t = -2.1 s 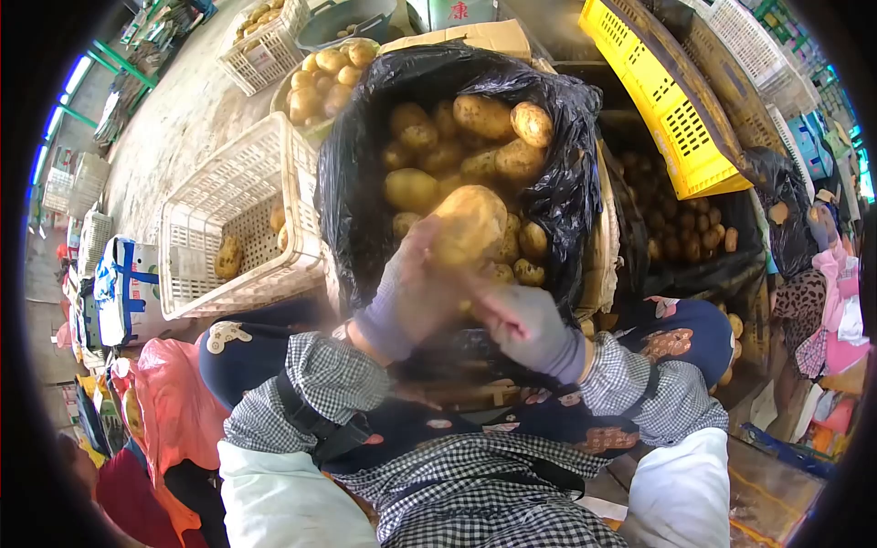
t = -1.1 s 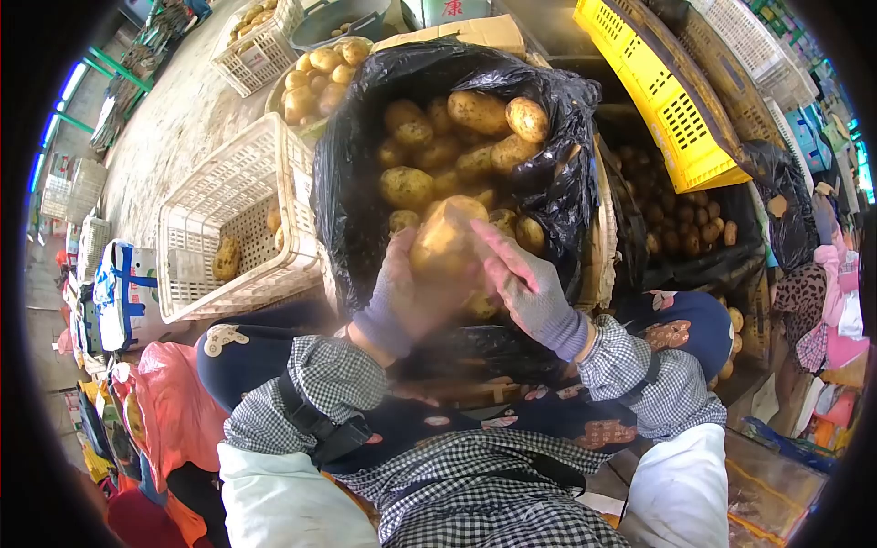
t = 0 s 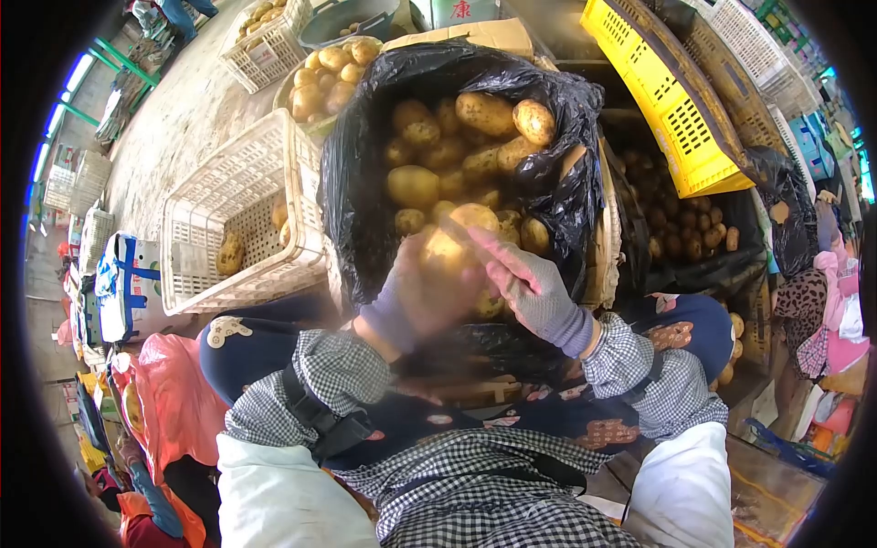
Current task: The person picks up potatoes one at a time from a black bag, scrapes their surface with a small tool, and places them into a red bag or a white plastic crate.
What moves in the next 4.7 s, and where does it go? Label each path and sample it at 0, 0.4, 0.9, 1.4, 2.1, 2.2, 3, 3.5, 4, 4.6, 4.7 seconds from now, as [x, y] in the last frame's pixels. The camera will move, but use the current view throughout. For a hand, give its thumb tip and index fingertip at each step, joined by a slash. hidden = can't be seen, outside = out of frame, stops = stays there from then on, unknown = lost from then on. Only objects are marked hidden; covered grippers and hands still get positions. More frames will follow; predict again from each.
small scraping knife with blue cord: [469, 238] [456, 251] [491, 221] [480, 230] [461, 269] [482, 231] [501, 211] [515, 198] [477, 240] [459, 253] [456, 258]
large oblong yellow potato: [458, 241] [453, 249] [461, 228] [464, 214] [455, 219] [453, 214] [508, 230] [477, 235] [459, 208] [451, 224] [450, 229]
left hand: [428, 229]/[466, 233] [431, 234]/[470, 237] [426, 221]/[470, 223] [441, 227]/[473, 220] [423, 210]/[469, 210] [421, 207]/[467, 206] [481, 218]/[485, 201] [456, 197]/[494, 200] [475, 232]/[485, 212] [422, 199]/[473, 208] [419, 197]/[474, 207]
right hand: [491, 272]/[477, 234] [481, 281]/[464, 246] [507, 249]/[493, 211] [504, 255]/[485, 219] [494, 282]/[468, 249] [501, 262]/[482, 225] [530, 216]/[515, 201] [536, 245]/[525, 187] [491, 271]/[475, 233] [478, 273]/[460, 244] [479, 275]/[460, 245]

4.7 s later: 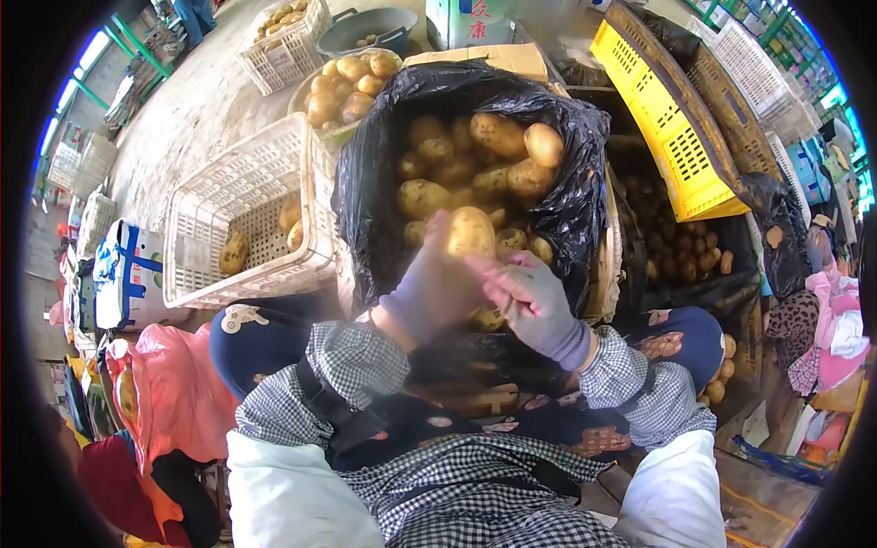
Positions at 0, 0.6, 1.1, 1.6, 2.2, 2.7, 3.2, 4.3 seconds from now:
small scraping knife with blue cord: [474, 266] [495, 245] [515, 228] [533, 212] [522, 291] [778, 309] hidden [541, 229]
large oblong yellow potato: [469, 240] [464, 232] [498, 228] [557, 234] [542, 258] [807, 309] hidden hidden
left hand: [442, 207]/[491, 220] [452, 229]/[488, 223] [475, 206]/[496, 198] [501, 252]/[499, 221] [511, 259]/[512, 235] [446, 218]/[442, 180] [481, 319]/[488, 309] [501, 298]/[502, 225]
right hand: [495, 283]/[479, 254] [515, 271]/[500, 234] [546, 233]/[511, 215] [603, 206]/[548, 198] [578, 230]/[523, 226] [804, 304]/[801, 268] [708, 414]/[722, 412] [513, 302]/[518, 232]

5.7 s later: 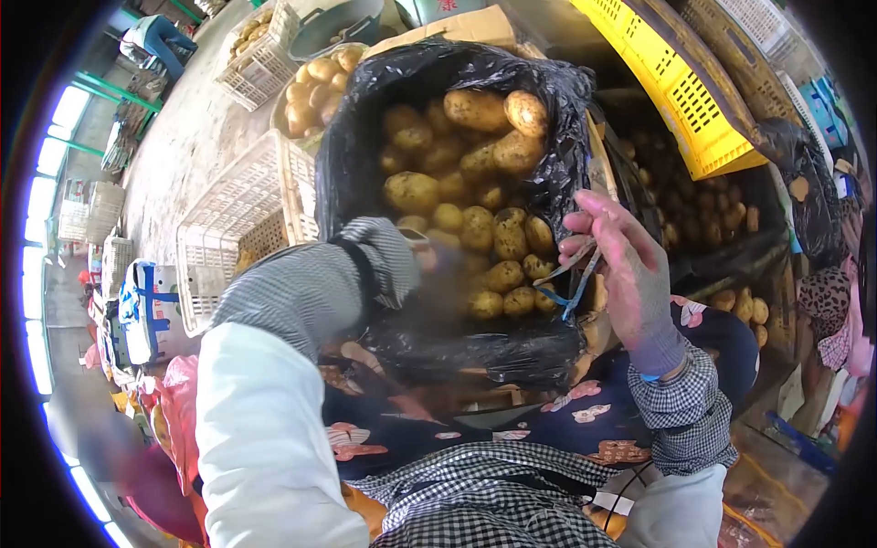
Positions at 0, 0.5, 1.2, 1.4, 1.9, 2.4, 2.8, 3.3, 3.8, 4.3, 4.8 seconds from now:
small scraping knife with blue cord: [586, 247] [615, 246] [488, 275] [463, 296] [503, 275] [498, 277] [520, 237] [511, 320] hidden hidden [716, 184]
plump golden potato: hidden hidden [461, 269] [449, 268] [461, 273] [460, 280] [463, 271] [497, 276] hidden hidden hidden
left hand: [466, 279]/[465, 264] [490, 292]/[505, 276] [469, 286]/[491, 260] [430, 262]/[472, 251] [467, 310]/[482, 267] [465, 322]/[459, 235] [471, 308]/[441, 222] [487, 317]/[465, 231] [466, 271]/[476, 250] [470, 310]/[471, 284] [495, 283]/[496, 262]
right hand: [608, 216]/[583, 198] [629, 226]/[609, 198] [501, 301]/[485, 256] [488, 314]/[464, 280] [513, 307]/[499, 254] [510, 306]/[493, 259] [517, 275]/[498, 239] [537, 265]/[490, 252] unknown

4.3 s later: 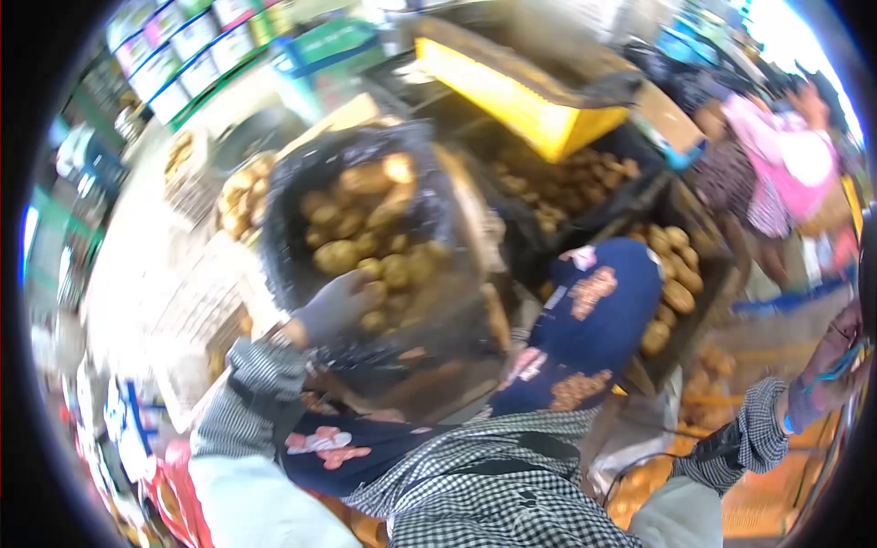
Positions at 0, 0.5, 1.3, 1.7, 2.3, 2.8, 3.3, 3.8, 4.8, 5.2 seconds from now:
small scraping knife with blue cord: [850, 351] [499, 140] [442, 202] [402, 223] [399, 230] [399, 234] [394, 231] [377, 265] [376, 279] [377, 263]
medium oval yellow potato: hidden hidden [405, 233] [393, 254] [399, 271] [381, 265] [362, 260] [366, 265] [367, 265] [351, 265]
left hand: [382, 291]/[383, 282] [418, 300]/[415, 287] [409, 264]/[417, 241] [383, 261]/[387, 237] [408, 296]/[388, 251] [377, 273]/[380, 250] [374, 284]/[357, 240] [371, 288]/[351, 245] [373, 277]/[372, 271] [345, 268]/[359, 258]

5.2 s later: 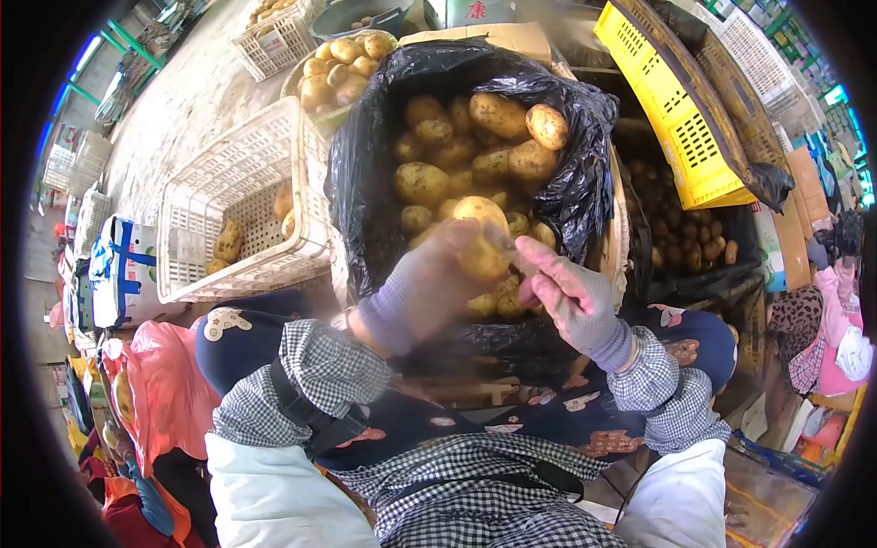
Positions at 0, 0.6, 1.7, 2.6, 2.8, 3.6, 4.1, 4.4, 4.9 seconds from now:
small scraping knife with blue cord: [518, 255] hidden hidden [744, 182] [701, 181] [559, 235] [542, 221] [730, 429] hidden
medium oval yellow potato: [480, 237] [531, 256] [750, 374] hidden hidden hidden hidden hidden hidden
large golden potato: hidden hidden hidden hidden hidden [478, 239] [516, 275] [586, 286] hidden
left hand: [473, 240]/[492, 231] [511, 278]/[505, 203] [504, 252]/[504, 226] [550, 275]/[552, 250] [556, 273]/[569, 251] [490, 286]/[473, 161] [504, 315]/[520, 238] [541, 307]/[536, 218] [481, 277]/[499, 215]
right hand: [539, 283]/[523, 247] [543, 281]/[520, 240] [759, 376]/[756, 364] [757, 195]/[738, 160] [714, 192]/[694, 169] [576, 270]/[567, 212] [526, 334]/[517, 234] [581, 323]/[616, 245] unknown

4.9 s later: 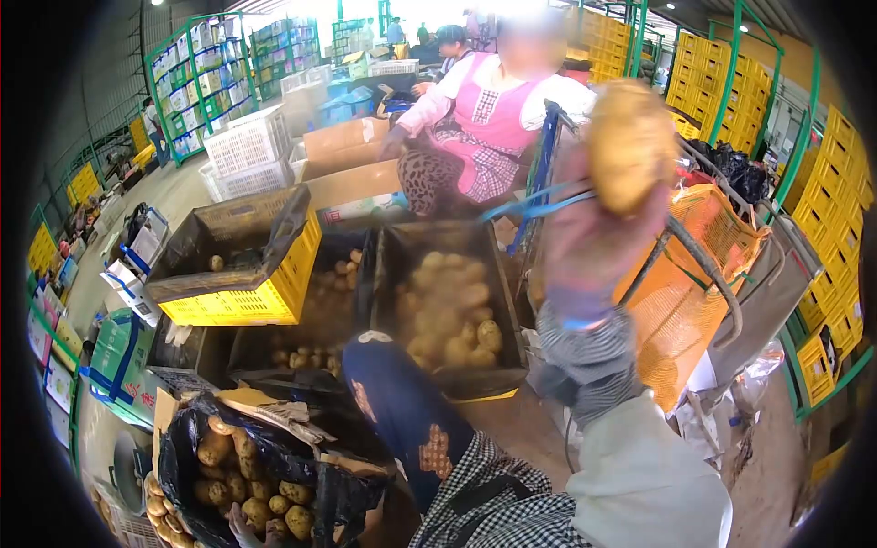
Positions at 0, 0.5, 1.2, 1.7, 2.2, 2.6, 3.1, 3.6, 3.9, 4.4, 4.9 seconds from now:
small scraping knife with blue cord: [569, 189] [256, 303] [216, 367] [243, 484] [244, 491] [249, 496] [243, 473] [239, 476] [289, 338] [244, 365] [204, 389]
smooth oval yellow potato: hidden hidden hidden [252, 508] [262, 506] [260, 508] [251, 511] [262, 496] [279, 311] hidden hidden
left hand: [267, 523]/[233, 503] [274, 540]/[242, 522] [284, 498]/[280, 489] [261, 511]/[242, 493] [279, 514]/[245, 496] [271, 510]/[245, 499] [261, 515]/[239, 498] [272, 514]/[236, 496] [234, 525]/[217, 506] [283, 520]/[273, 515] [249, 494]/[228, 478]
right hand: [674, 187]/[650, 134] [276, 269]/[250, 267] [219, 366]/[214, 369] [257, 482]/[235, 474] [261, 491]/[240, 486] [262, 497]/[241, 492] [258, 480]/[248, 475] [271, 506]/[246, 483] [308, 328]/[284, 314] [474, 292]/[470, 276] [219, 390]/[207, 379]

